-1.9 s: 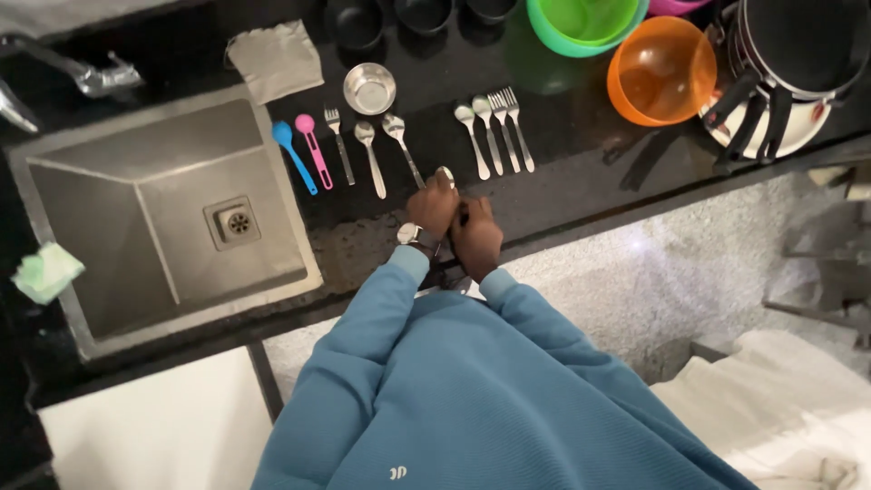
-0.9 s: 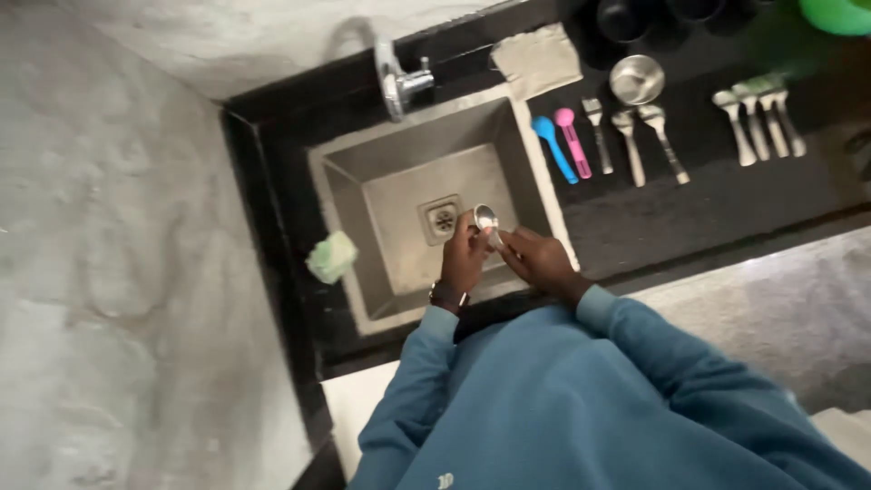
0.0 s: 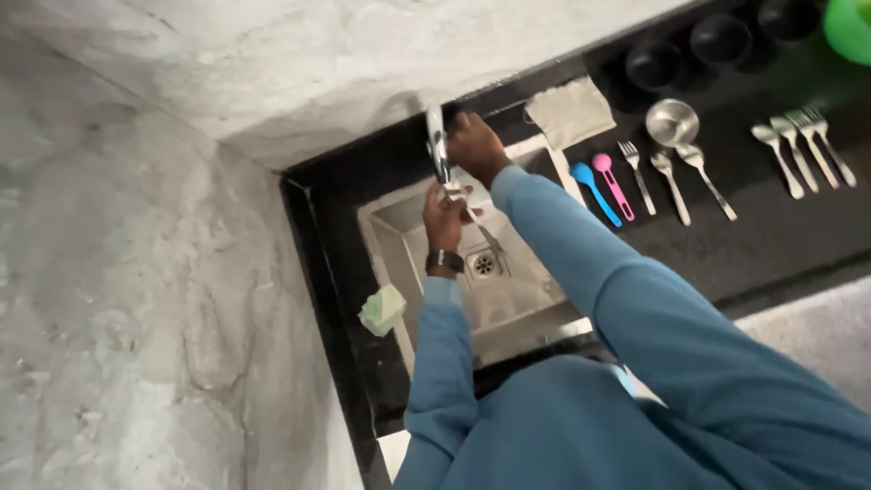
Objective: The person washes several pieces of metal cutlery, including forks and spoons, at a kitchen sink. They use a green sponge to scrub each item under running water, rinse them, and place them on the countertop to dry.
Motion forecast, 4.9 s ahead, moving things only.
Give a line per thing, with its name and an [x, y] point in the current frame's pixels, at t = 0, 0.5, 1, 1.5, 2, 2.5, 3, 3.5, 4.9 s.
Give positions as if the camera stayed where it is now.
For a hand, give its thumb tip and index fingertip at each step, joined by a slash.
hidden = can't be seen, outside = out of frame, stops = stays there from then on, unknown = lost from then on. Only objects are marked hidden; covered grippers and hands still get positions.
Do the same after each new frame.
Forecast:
long steel spoon: [475, 222] [464, 217] [469, 220] [465, 229] [463, 214] [466, 214] [469, 264] [455, 332] [513, 299]
small green sponge: [376, 312] [376, 312] [376, 312] [376, 312] [376, 312] [376, 312] [376, 312] [393, 332] [530, 281]
chrome faucet handle: [457, 137] [457, 141] [457, 144] [469, 149] [469, 149] [469, 149] [475, 140] [485, 134] [485, 134]
left hand: [459, 190]/[442, 168] [451, 193]/[442, 178] [448, 189]/[446, 178] [445, 195]/[441, 186] [470, 222]/[477, 224] [475, 222]/[477, 224] [483, 284]/[467, 260] [461, 333]/[451, 324] [514, 297]/[514, 293]
right hand: [450, 138]/[454, 135] [458, 145]/[460, 141] [457, 148]/[460, 143] [445, 194]/[441, 200] [456, 181]/[446, 181] [453, 202]/[463, 195] [483, 192]/[465, 144] [414, 319]/[393, 318] [516, 279]/[512, 273]

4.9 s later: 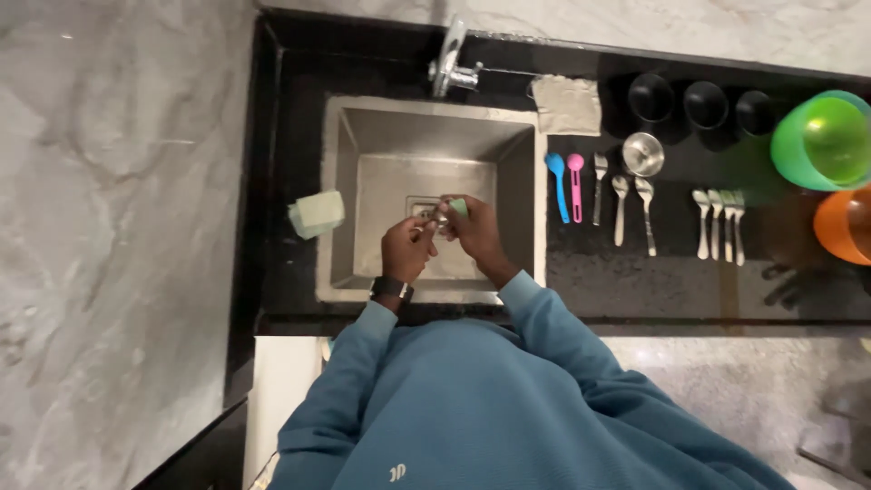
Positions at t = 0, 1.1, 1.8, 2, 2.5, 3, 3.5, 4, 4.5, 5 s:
long steel spoon: [431, 223] [448, 225] [473, 250] [454, 245] [332, 279] [356, 251] [470, 220] [471, 205] [468, 226] [443, 191]
small green sponge: [457, 207] hidden hidden hidden hidden [307, 206] stops
left hand: [434, 220]/[434, 220] [453, 231]/[444, 222] [452, 212]/[451, 213] [430, 216]/[434, 219] [286, 279]/[292, 276] [359, 236]/[353, 231] [475, 224]/[471, 222] [476, 211]/[474, 213] [459, 199]/[465, 205] [440, 193]/[446, 195]
right hand: [444, 202]/[441, 199] [457, 217]/[450, 202] [456, 212]/[445, 218] [433, 214]/[424, 230] [321, 237]/[315, 231] [362, 235]/[355, 230] [495, 189]/[494, 185] [487, 200]/[487, 194] [484, 189]/[477, 182] [459, 217]/[455, 182]

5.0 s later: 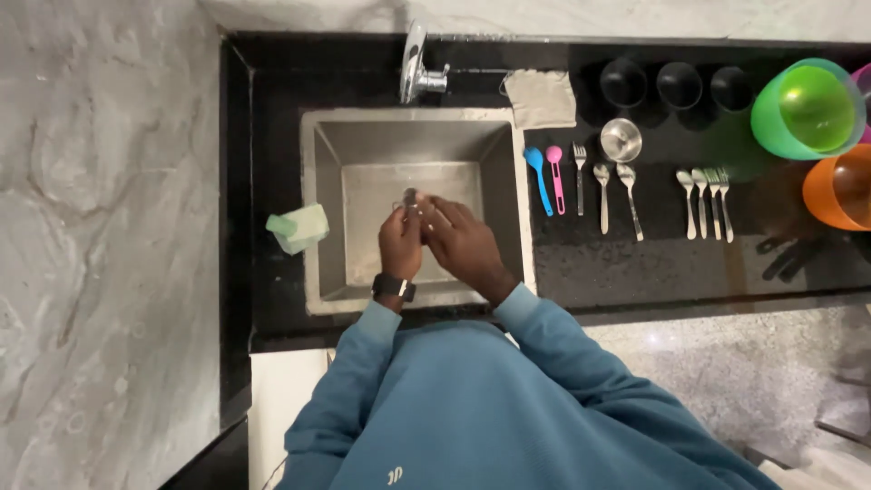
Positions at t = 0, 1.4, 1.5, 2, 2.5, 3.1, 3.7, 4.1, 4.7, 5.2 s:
long steel spoon: [412, 207] [449, 233] [452, 225] [436, 198] [425, 160] [418, 172] [420, 188] [422, 170] [417, 172] hidden
chrome faucet handle: [435, 82] [435, 82] [435, 82] [435, 82] [434, 92] [427, 105] [431, 99] [433, 92] stops
left hand: [412, 208]/[420, 209] [437, 205]/[440, 213] [448, 209]/[447, 213] [430, 184]/[431, 193] [403, 132]/[404, 142] [401, 134]/[410, 146] [402, 137]/[414, 153] [392, 120]/[409, 156] [397, 138]/[401, 161] [410, 130]/[416, 126]
right hand: [426, 232]/[417, 197] [459, 236]/[452, 244] [457, 229]/[452, 238] [438, 200]/[430, 206] [435, 102]/[434, 82] [426, 109]/[430, 105] [422, 113]/[426, 100] [404, 135]/[399, 145] [397, 130]/[392, 126] [416, 134]/[413, 160]

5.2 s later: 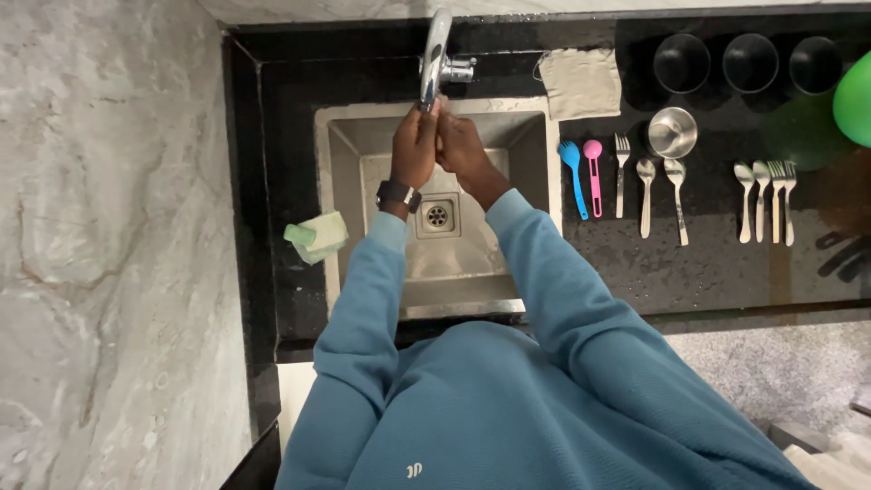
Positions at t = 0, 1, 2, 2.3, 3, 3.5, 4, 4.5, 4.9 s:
long steel spoon: hidden hidden [425, 146] [432, 146] [438, 158] [496, 209] [445, 256] [460, 279] [498, 283]
left hand: [432, 110]/[439, 101] [427, 114]/[434, 108] [400, 113]/[415, 110] [408, 117]/[420, 120] [442, 144]/[441, 143] [458, 254]/[462, 261] [444, 244]/[453, 263] [439, 227]/[430, 253] [493, 253]/[488, 259]
right hand: [439, 111]/[435, 142] [426, 116]/[419, 129] [413, 121]/[423, 141] [444, 92]/[451, 76] [440, 113]/[439, 96] [532, 164]/[516, 166] [454, 266]/[442, 257] [502, 310]/[495, 315] [540, 325]/[534, 324]

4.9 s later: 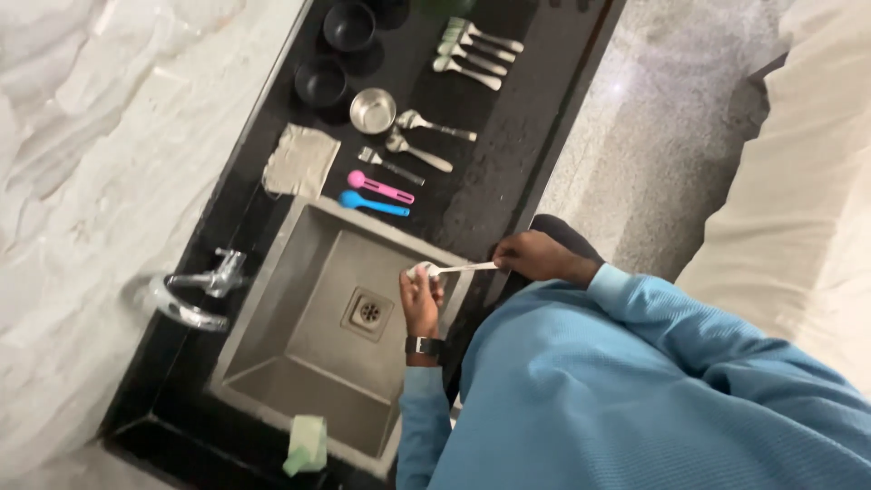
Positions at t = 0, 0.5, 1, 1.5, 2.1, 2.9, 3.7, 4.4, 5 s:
long steel spoon: [455, 268] [493, 183] [511, 104] [503, 106] [504, 99] [516, 90] [503, 94] stops
small steel spoon: [467, 72] [467, 72] [467, 72] [467, 72] [467, 72] [467, 72] [573, 90] [571, 109] [534, 211]
left hand: [417, 268]/[424, 271] [485, 173]/[469, 170] [542, 140]/[533, 128] [552, 138]/[525, 116] [551, 140]/[518, 115] [543, 153]/[510, 131] [551, 123]/[543, 129] [543, 113]/[533, 123] [504, 223]/[489, 230]
right hand: [496, 262]/[497, 263] [537, 197]/[533, 201] [547, 119]/[546, 117] [552, 118]/[545, 111] [554, 115]/[545, 108] [552, 117]/[537, 99] [567, 109]/[571, 100] [584, 115]/[581, 110] [544, 195]/[539, 198]

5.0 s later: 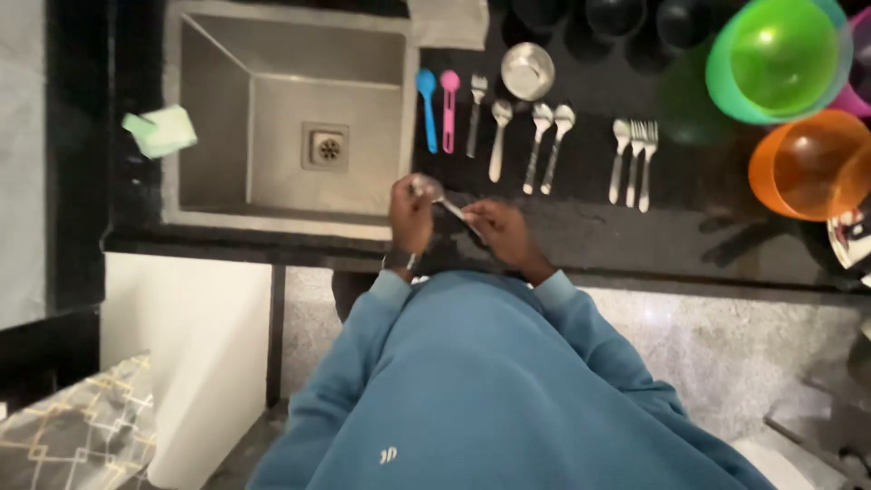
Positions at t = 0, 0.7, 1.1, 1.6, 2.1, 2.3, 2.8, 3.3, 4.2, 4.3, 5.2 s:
small steel spoon: [448, 206] [318, 137] [321, 57] [342, 79] [342, 60] [340, 53] [325, 62] [347, 60] [338, 57] [347, 50] hidden
left hand: [431, 187]/[419, 175] [292, 104]/[314, 114] [301, 38]/[312, 31] [314, 27]/[331, 36] [316, 11]/[336, 22] [315, 9]/[338, 21] [295, 0]/[318, 43] [325, 51]/[335, 66] [352, 86]/[351, 65] [350, 84]/[353, 74] [318, 173]/[323, 159]
right hand: [470, 216]/[467, 214] [309, 153]/[311, 153] outside [339, 9]/outside outside [341, 6]/outside [296, 3]/[293, 20] [314, 5]/[311, 6] [293, 31]/[291, 18] [295, 37]/[290, 5] [227, 111]/[218, 88]

